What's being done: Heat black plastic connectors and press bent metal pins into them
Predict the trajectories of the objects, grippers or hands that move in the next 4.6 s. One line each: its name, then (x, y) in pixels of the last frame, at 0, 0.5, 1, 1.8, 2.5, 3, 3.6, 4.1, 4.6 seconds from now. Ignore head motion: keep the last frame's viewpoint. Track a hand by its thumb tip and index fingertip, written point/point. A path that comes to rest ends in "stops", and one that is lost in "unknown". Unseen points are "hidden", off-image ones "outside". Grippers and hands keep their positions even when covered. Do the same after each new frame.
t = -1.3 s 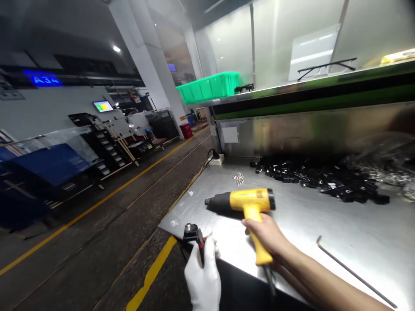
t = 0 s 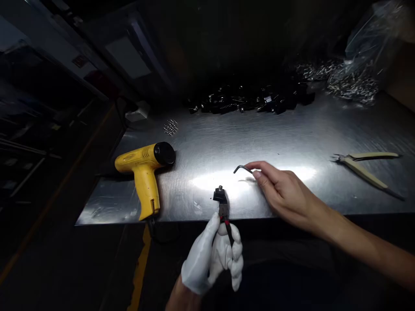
red and black cutting pliers: (226, 221) (223, 223) (221, 228) (226, 226) (231, 228) (233, 227) (235, 226) (231, 226) (229, 226)
L-shaped metal rod: (252, 172) (236, 181) (231, 183) (229, 187) (229, 191) (226, 193) (231, 191) (233, 183) (234, 180)
black plastic connector: (220, 195) (218, 198) (217, 202) (218, 203) (220, 203) stops
small silver metal insert: (220, 188) (220, 193) (219, 197) (220, 197) (221, 197) (223, 197) (226, 196) (221, 190) (222, 187)
left hand: (219, 213)/(241, 240) (214, 214)/(232, 243) (212, 219)/(228, 250) (216, 219)/(235, 235) (224, 222)/(246, 228) unknown
right hand: (257, 174)/(247, 172) (240, 182)/(225, 176) (236, 188)/(221, 182) (234, 193)/(218, 181) (236, 201)/(222, 181) (234, 209)/(222, 184) (236, 201)/(223, 185) (235, 181)/(225, 178) (234, 176)/(228, 179)

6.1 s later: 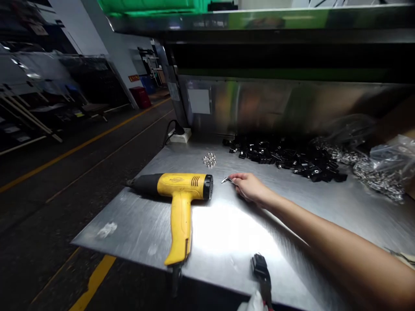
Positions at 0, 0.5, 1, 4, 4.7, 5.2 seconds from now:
red and black cutting pliers: hidden hidden (270, 298) (311, 275) (334, 297) (346, 302)
L-shaped metal rod: (232, 181) (214, 165) (236, 161) (412, 255) stops
black plastic connector: hidden hidden hidden (341, 200) (372, 258) (351, 264)
right hand: (226, 174)/(226, 176) (208, 167)/(210, 162) (227, 162)/(228, 161) (347, 201)/(332, 192) (393, 275)/(357, 250) unknown

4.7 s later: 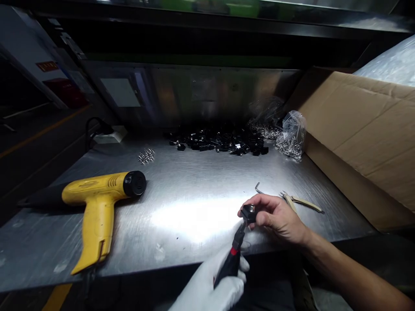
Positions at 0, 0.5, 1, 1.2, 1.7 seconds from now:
black plastic connector: (248, 213) (249, 220) (246, 221) (245, 223) (238, 225)
left hand: (235, 282)/(245, 267) (243, 279)/(248, 265) (247, 280)/(259, 265) (242, 273)/(253, 265) (238, 261)/(244, 277)

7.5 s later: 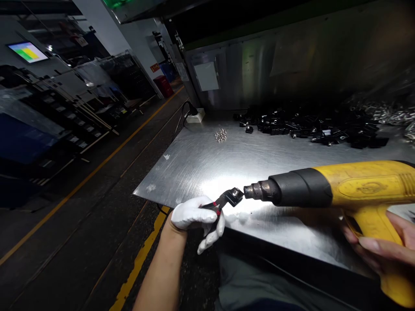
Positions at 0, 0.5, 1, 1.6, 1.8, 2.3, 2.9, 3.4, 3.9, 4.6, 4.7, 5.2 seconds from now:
right hand: (365, 242)/(352, 228) (364, 246)/(351, 232) (358, 239)/(351, 234) (357, 239)/(352, 234) (359, 239)/(352, 234) (359, 240)/(352, 233) (359, 241)/(353, 234) (364, 241)/(354, 232) (369, 245)/(354, 230) (366, 242)/(354, 232) (362, 241)/(354, 233) (368, 246)/(353, 232)

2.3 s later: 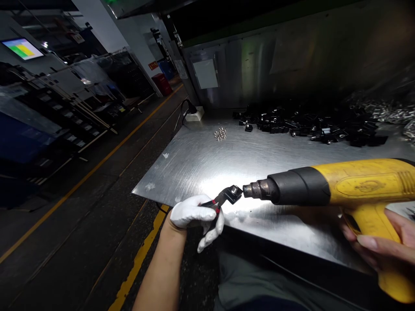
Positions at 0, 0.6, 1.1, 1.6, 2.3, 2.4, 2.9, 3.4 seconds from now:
right hand: (357, 237)/(350, 230) (357, 238)/(351, 231) (362, 238)/(352, 229) (367, 242)/(352, 227) (364, 239)/(352, 229) (360, 238)/(352, 230) (366, 243)/(351, 230) (357, 236)/(352, 233)

